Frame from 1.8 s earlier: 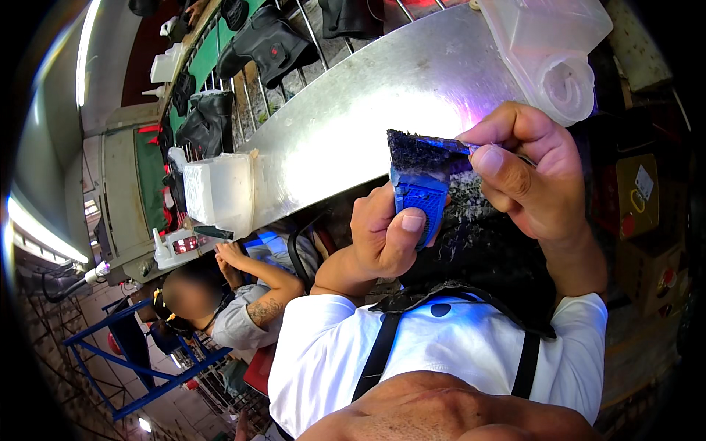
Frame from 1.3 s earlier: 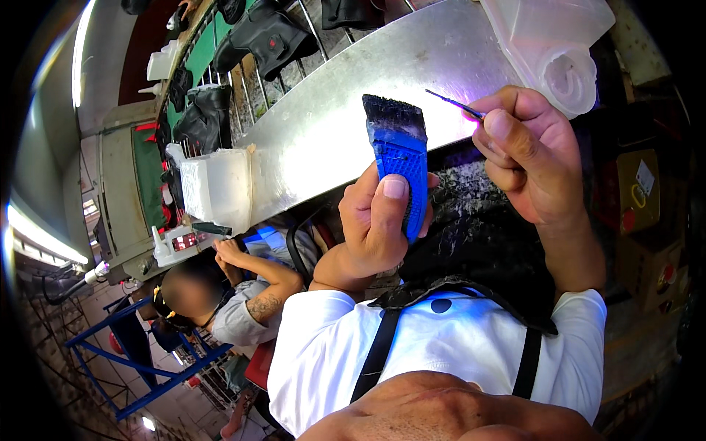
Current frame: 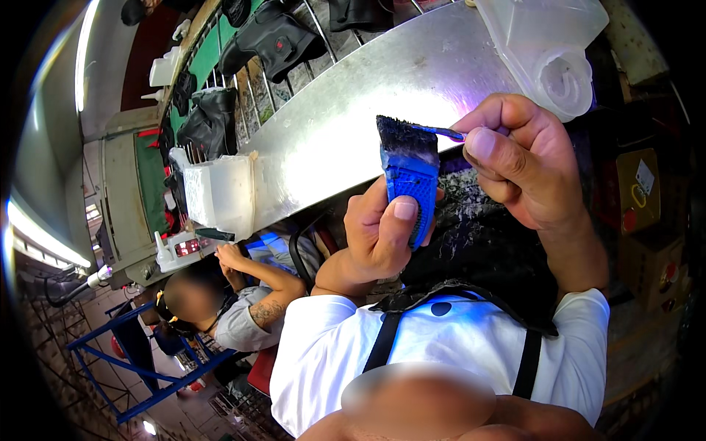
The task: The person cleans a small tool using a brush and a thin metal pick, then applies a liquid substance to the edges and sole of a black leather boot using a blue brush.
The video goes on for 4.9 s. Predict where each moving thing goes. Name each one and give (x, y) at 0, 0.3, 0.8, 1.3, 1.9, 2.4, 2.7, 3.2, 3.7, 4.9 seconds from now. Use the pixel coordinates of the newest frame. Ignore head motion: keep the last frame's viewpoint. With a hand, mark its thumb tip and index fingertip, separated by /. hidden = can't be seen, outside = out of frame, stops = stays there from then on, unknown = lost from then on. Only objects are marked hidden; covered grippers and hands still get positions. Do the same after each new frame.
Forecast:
blue-green handled brush: (409, 176) (409, 176) (409, 174) (398, 166) (404, 170) (412, 171) (414, 173) (416, 173) (412, 172) hidden
thin metal pick: (447, 132) (451, 125) (460, 120) (453, 116) (448, 114) (442, 122) (441, 127) (441, 128) (460, 106) (444, 130)
left hand: (402, 196)/(432, 190) (401, 197)/(431, 191) (400, 195)/(431, 189) (388, 182)/(424, 177) (393, 184)/(427, 183) (400, 187)/(431, 188) stops
right hand: (477, 135)/(466, 136) (484, 132)/(469, 131) (492, 126)/(472, 124) (487, 124)/(468, 123) (483, 127)/(468, 123) (477, 130)/(463, 126) (474, 134)/(461, 128) (477, 134)/(460, 131) (493, 116)/(475, 114) (477, 139)/(462, 132)

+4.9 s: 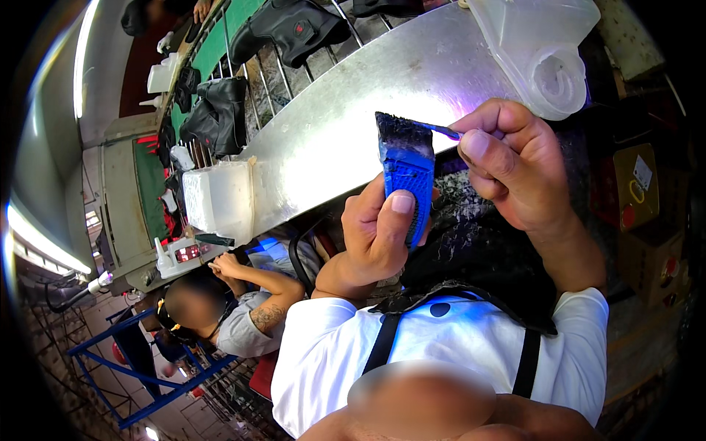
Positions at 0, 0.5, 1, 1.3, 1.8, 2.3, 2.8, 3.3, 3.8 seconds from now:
blue-green handled brush: hidden (405, 175) (368, 138) (377, 107) (375, 112) (383, 112) (423, 120) (506, 105) outside
thin metal pick: (441, 130) (440, 129) (656, 130) hidden hidden hidden hidden hidden hidden
right hand: (474, 139)/(458, 132) (471, 136)/(459, 132) (652, 144)/(657, 113) unknown

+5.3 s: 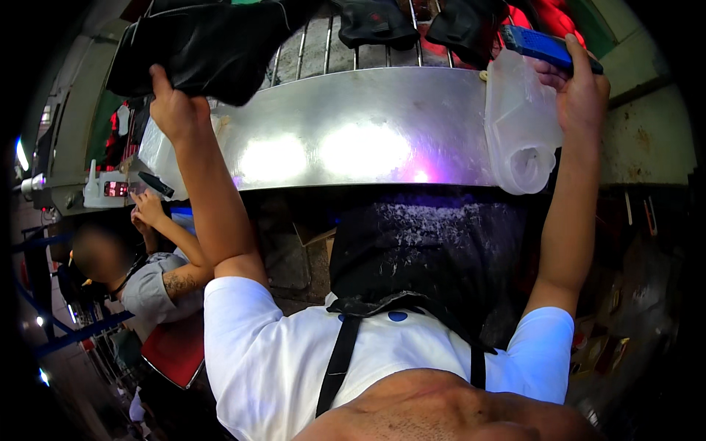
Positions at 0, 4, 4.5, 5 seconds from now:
black leather boot: (210, 50) (335, 120) (350, 117) (323, 120)
left hand: (156, 63)/(177, 51) (435, 137)/(430, 99) (461, 225)/(470, 198) (374, 149)/(425, 95)

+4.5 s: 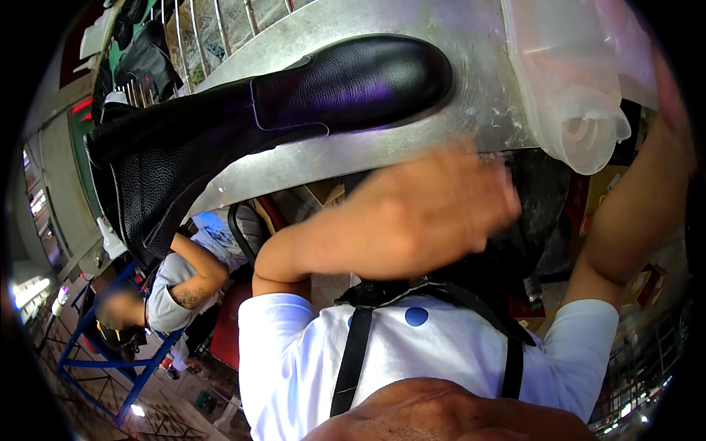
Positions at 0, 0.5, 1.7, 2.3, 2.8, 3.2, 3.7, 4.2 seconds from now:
blue-green handled brush: hidden hidden (617, 147) (616, 149) (610, 156) (612, 166) (600, 156) (453, 133)
black leather boot: (259, 116) (237, 126) (255, 29) (257, 37) (253, 42) (239, 83) (311, 181) (333, 172)
left hand: (481, 239)/(494, 198) (338, 115)/(384, 14) (336, 82)/(292, 18) (334, 93)/(297, 26) (336, 93)/(290, 20) (328, 110)/(268, 34) (208, 141)/(285, 73) (345, 231)/(339, 207)

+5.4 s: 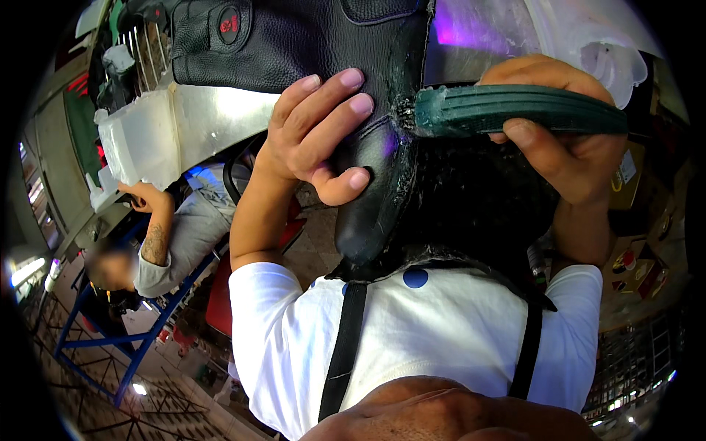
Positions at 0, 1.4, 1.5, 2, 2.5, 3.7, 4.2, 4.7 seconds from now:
blue-green handled brush: (507, 110) (508, 25) (507, 36) (509, 138) (514, 223) (591, 375) (618, 379) hidden
black leather boot: (347, 94) (340, 67) (338, 71) (353, 101) (371, 116) (447, 110) (466, 45) outside
left hand: (358, 168)/(376, 143) (346, 178)/(352, 107) (342, 174)/(346, 99) (363, 154)/(378, 132) (366, 134)/(378, 66) (419, 75)/outside (410, 118)/outside (375, 119)/outside
right hand: (517, 120)/(503, 87) (494, 32)/(495, 10) (496, 48)/(494, 22) (530, 153)/(503, 118) (523, 240)/(516, 204) (588, 374)/(621, 363) (601, 395)/(655, 356) unknown

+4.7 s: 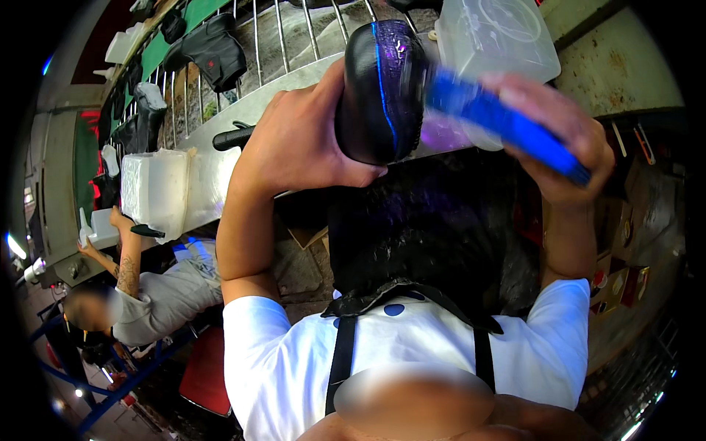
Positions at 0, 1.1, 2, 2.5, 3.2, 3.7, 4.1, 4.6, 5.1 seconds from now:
blue-green handled brush: (499, 119) (557, 71) (563, 86) (538, 127) (490, 118) (453, 118) (431, 128) (548, 136) (529, 128)
black leather boot: (377, 94) (399, 93) (399, 90) (392, 88) (362, 103) (348, 116) (341, 122) (306, 82) (284, 123)
left hand: (370, 164)/(367, 63) (363, 155)/(381, 42) (362, 154)/(385, 38) (366, 147)/(374, 53) (373, 133)/(379, 21) (366, 116)/(370, 38) (364, 114)/(364, 32) (329, 156)/(311, 112) (326, 176)/(279, 128)
right hand: (505, 151)/(501, 88) (594, 100)/(565, 51) (596, 126)/(570, 59) (540, 132)/(516, 83) (498, 112)/(478, 85) (454, 120)/(443, 90) (439, 133)/(424, 109) (554, 132)/(551, 120) (530, 127)/(529, 117)

